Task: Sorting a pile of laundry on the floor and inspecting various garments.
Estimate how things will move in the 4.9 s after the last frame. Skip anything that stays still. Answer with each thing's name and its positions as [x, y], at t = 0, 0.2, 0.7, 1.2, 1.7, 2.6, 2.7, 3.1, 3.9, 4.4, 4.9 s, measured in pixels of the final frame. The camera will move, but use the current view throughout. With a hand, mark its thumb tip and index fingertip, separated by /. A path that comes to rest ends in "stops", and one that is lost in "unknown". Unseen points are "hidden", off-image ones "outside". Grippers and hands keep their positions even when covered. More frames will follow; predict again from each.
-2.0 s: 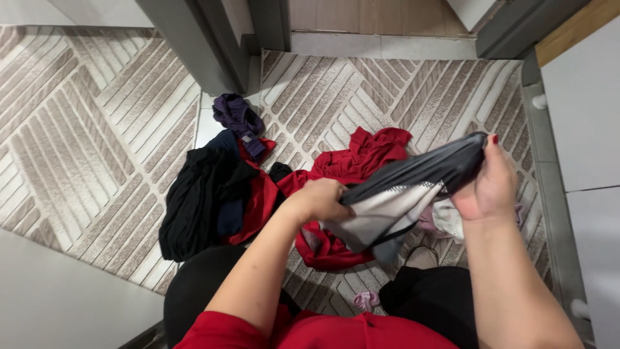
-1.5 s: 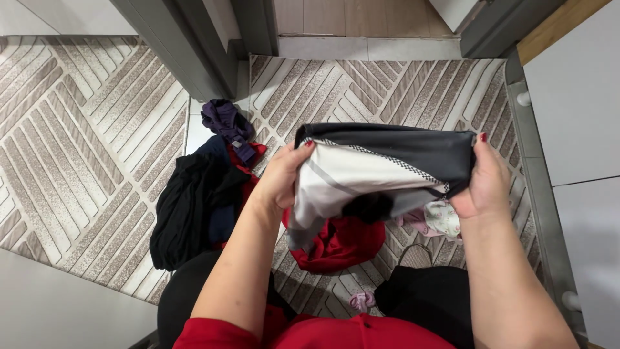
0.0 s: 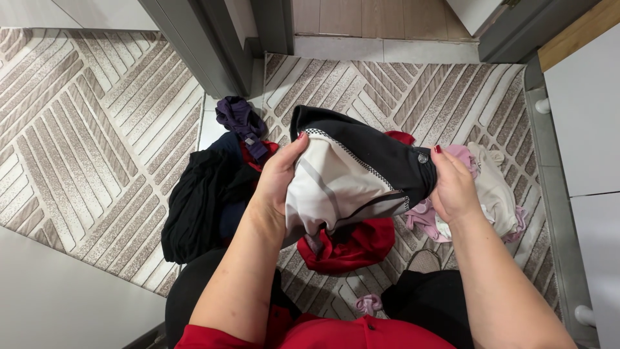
black, white and gray scarf: [354, 173] [350, 172] [344, 173] [342, 175] [337, 177] [329, 174] [329, 175] [327, 177] [342, 178] [335, 193] [403, 183]
left hand: [304, 135]/[327, 141] [299, 133]/[320, 138] [290, 131]/[312, 135] [285, 128]/[307, 134] [283, 129]/[305, 135] [274, 129]/[293, 130] [272, 130]/[293, 131] [273, 131]/[295, 132] [327, 148]/[346, 157] [275, 131]/[293, 131] [353, 187]/[350, 184]
right hand: [435, 151]/[419, 148] [438, 151]/[415, 152] [422, 161]/[411, 158] [430, 155]/[416, 160] [421, 162]/[407, 168] [400, 182]/[387, 181] [401, 182]/[387, 178] [397, 192]/[382, 183] [345, 227]/[353, 173] [368, 207]/[359, 189] [433, 162]/[421, 155]

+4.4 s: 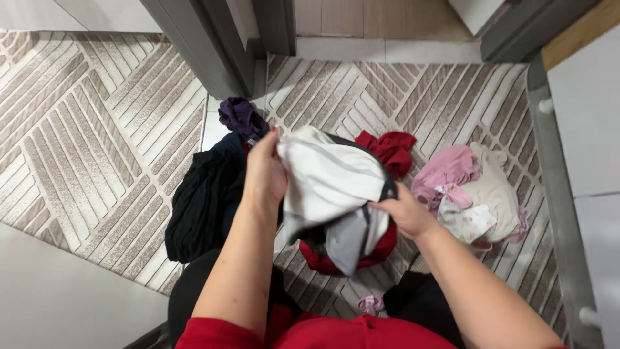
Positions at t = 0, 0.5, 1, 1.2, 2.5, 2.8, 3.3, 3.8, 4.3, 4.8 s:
black, white and gray scarf: [336, 192] [404, 182] [402, 177] [383, 169] [365, 191] [369, 192] [365, 205] stops
left hand: [276, 130]/[294, 130] [354, 186]/[351, 183] [350, 171]/[357, 173] [294, 135]/[302, 134] [325, 153]/[317, 143] [384, 195]/[375, 175] [372, 189]/[373, 185] stops
right hand: [369, 206]/[360, 188] [434, 162]/[422, 154] [464, 153]/[426, 142] [469, 145]/[430, 142] [416, 185]/[408, 169] [395, 194]/[383, 181] [391, 190]/[379, 185] [388, 190]/[375, 192] [388, 190]/[374, 191] [388, 198]/[377, 183]

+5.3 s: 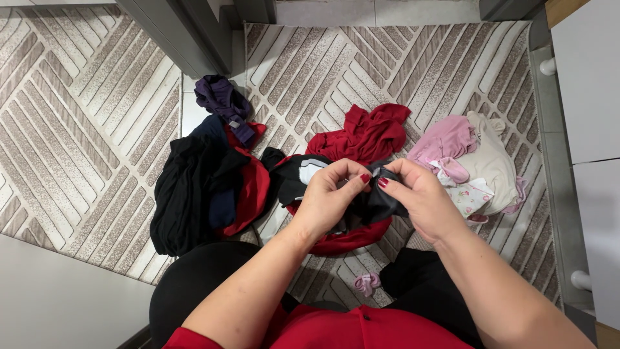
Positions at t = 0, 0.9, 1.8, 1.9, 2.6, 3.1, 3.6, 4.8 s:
black, white and gray scarf: [354, 199] [353, 199] [316, 176] [316, 174] [326, 176] [358, 193] [344, 193] [361, 162]
left hand: [365, 178]/[367, 179] [367, 178]/[367, 172] [369, 185]/[370, 174] [368, 186]/[376, 175] [367, 189]/[379, 180] [359, 179]/[366, 162] [363, 191]/[367, 178] [331, 141]/[346, 135]
right hand: [382, 182]/[381, 179] [382, 183]/[383, 177] [382, 187]/[388, 168] [385, 185]/[389, 165] [393, 180]/[396, 159] [391, 185]/[399, 159] [386, 193]/[391, 158] [463, 172]/[469, 149]

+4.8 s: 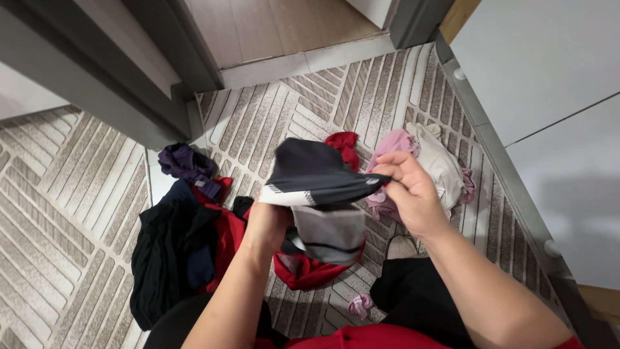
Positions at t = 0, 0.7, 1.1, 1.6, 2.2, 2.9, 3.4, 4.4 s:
black, white and gray scarf: [318, 192] [319, 183] [347, 187] [483, 137] [466, 161] [345, 179] stops
red garment with gray patch: [310, 269] [310, 269] [310, 269] [310, 269] [310, 269] [310, 269] [310, 269] [295, 224]
left hand: [278, 181]/[291, 173] [272, 175]/[301, 164] [298, 187]/[327, 180] [331, 200]/[336, 191] [332, 197]/[338, 191] [229, 164]/[229, 165] [218, 181]/[221, 180] [204, 189]/[207, 187]
right hand: [386, 182]/[383, 162] [363, 199]/[357, 166] [343, 229]/[355, 179] [420, 168]/[429, 145] [472, 158]/[473, 144] [366, 223]/[361, 212] [325, 234]/[318, 227] [281, 245]/[275, 242]

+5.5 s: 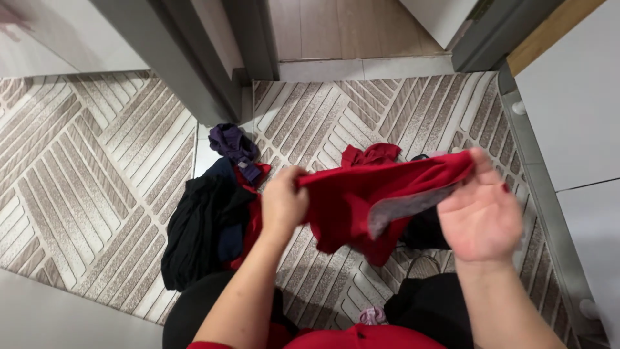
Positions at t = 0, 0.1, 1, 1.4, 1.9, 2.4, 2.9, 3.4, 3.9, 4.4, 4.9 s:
red garment with gray patch: [373, 202] [373, 198] [337, 208] [324, 224] [338, 212] [381, 211] [399, 241] [333, 209] [332, 205] [326, 203] [339, 210]
left hand: [300, 186]/[304, 173] [290, 176]/[295, 169] [293, 168]/[317, 169] [304, 173]/[320, 173] [283, 164]/[293, 156] [349, 202]/[335, 183] [327, 216]/[329, 205] [313, 170]/[328, 169] [308, 170]/[325, 171] [296, 172]/[311, 168] [302, 176]/[312, 170]
right hand: [501, 189]/[473, 161] [519, 184]/[494, 156] [391, 195]/[403, 155] [350, 238]/[341, 186] [376, 213]/[355, 201] [437, 196]/[394, 177] [464, 240]/[416, 212] [363, 233]/[364, 208] [332, 231]/[360, 195] [343, 213]/[354, 184] [370, 197]/[372, 187]

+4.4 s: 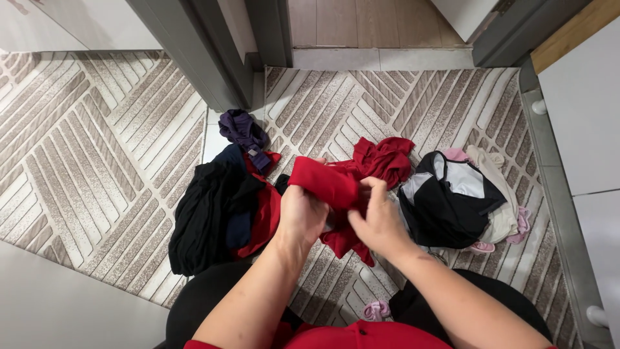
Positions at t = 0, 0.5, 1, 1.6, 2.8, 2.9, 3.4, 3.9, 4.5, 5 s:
red garment with gray patch: [334, 199] [348, 206] [381, 211] [397, 202] [389, 205] [387, 206] [344, 211] [336, 191] [344, 203] [355, 203]
left hand: [307, 166]/[322, 162] [312, 170]/[323, 164] [340, 209]/[340, 201] [323, 179]/[334, 175] [324, 179]/[331, 185] [327, 193]/[321, 189] [359, 213]/[364, 203] [308, 172]/[341, 163] [318, 181]/[353, 176] [349, 209]/[362, 190]
right hand: [353, 210]/[366, 180] [382, 195]/[385, 186] [440, 178]/[444, 189] [497, 157]/[500, 158] [494, 161]/[498, 159] [475, 166]/[480, 170] [362, 237]/[367, 228] [346, 250]/[339, 237] [369, 216]/[363, 196] [387, 205]/[382, 195]

